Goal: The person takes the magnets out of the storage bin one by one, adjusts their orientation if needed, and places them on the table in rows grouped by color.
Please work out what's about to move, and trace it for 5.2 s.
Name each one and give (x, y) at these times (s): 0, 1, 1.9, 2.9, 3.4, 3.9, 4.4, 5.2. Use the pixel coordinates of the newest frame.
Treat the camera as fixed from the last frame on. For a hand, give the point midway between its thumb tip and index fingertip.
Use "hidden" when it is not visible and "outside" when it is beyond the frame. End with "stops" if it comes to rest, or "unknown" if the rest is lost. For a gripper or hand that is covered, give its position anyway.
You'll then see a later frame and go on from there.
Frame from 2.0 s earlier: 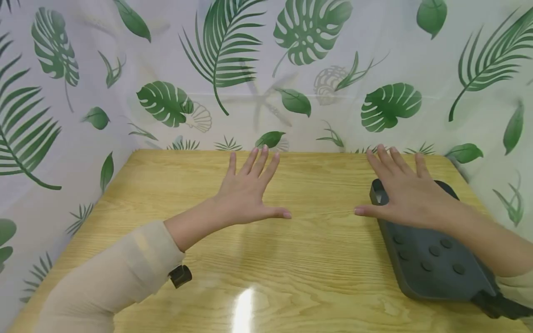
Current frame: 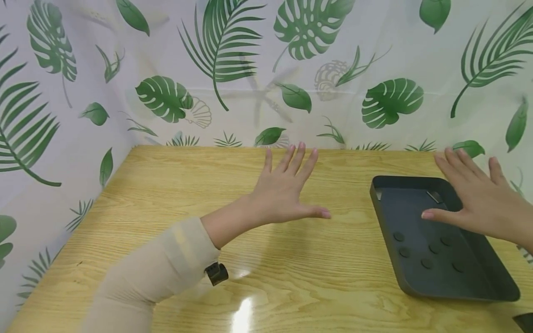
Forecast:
right hand: (422, 183) (445, 195) (446, 215) (453, 236) (457, 246) (465, 252) stops

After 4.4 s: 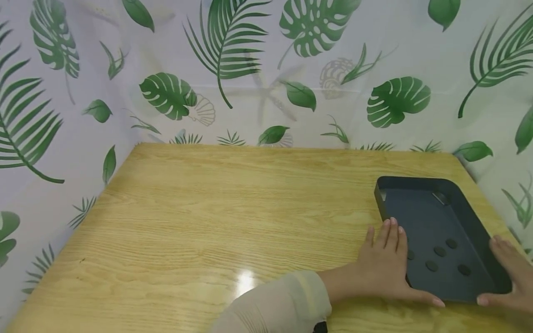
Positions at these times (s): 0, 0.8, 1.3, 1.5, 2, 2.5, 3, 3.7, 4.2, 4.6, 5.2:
dark gray storage bin: (440, 236) (440, 236) (435, 234) (432, 233) (422, 230) (412, 226) (403, 223) (395, 222) (387, 220) (380, 218) (368, 217)
right hand: (472, 256) (472, 255) (465, 255) (462, 253) (450, 249) (440, 245) (431, 242) (425, 240) (419, 237) (410, 237) (399, 235)

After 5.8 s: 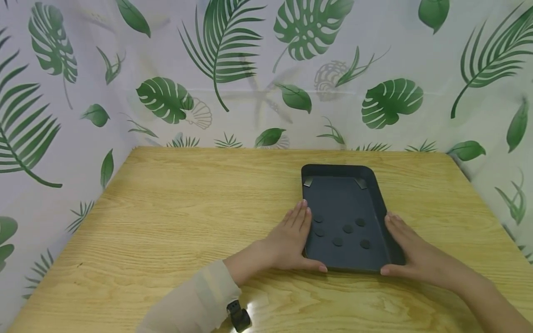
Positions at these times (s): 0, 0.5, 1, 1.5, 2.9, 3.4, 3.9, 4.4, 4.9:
dark gray storage bin: (350, 216) (338, 215) (326, 215) (311, 214) (300, 211) stops
left hand: (322, 232) (311, 232) (297, 230) (286, 227) (277, 225) (277, 225) (274, 220) (282, 217) (284, 217)
right hand: (382, 235) (371, 234) (360, 234) (348, 232) (336, 230) stops

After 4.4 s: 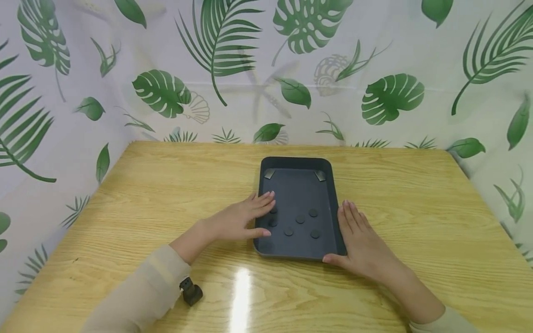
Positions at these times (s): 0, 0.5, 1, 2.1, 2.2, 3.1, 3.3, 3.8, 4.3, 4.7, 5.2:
small round black magnet: (272, 223) (272, 223) (272, 223) (275, 223) (275, 223) (281, 224) (281, 224) (283, 224) (281, 220) (278, 215) (269, 206)
left hand: (280, 214) (282, 214) (282, 217) (283, 220) (283, 219) (287, 220) (288, 220) (289, 220) (288, 217) (285, 212) (277, 205)

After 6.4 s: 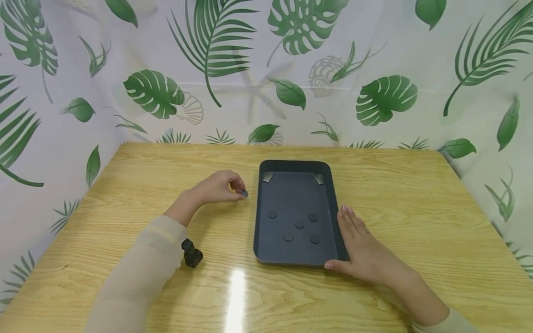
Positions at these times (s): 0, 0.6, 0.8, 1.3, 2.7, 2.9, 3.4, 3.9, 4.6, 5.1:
small round black magnet: (244, 193) (241, 184) (239, 181) (239, 178) hidden hidden hidden (239, 176) stops
left hand: (254, 193) (252, 184) (250, 181) (249, 178) (259, 174) (263, 177) (273, 185) (282, 197) (283, 209) (282, 210)

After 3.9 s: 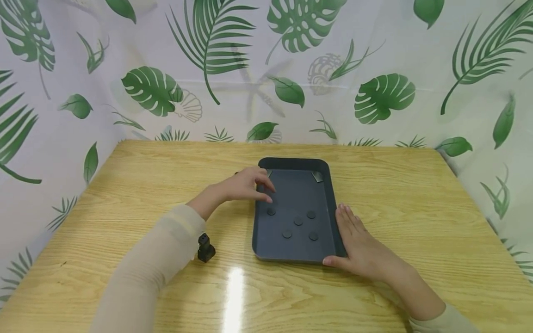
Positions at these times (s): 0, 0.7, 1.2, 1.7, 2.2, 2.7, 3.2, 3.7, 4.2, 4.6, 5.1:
small round black magnet: (271, 211) (271, 211) (273, 212) (275, 209) (276, 200) (274, 190) (262, 172) (251, 162) (238, 158) (231, 159) (226, 162)
left hand: (281, 195) (282, 206) (281, 208) (283, 205) (284, 197) (282, 189) (270, 174) (261, 165) (248, 161) (243, 161) (239, 165)

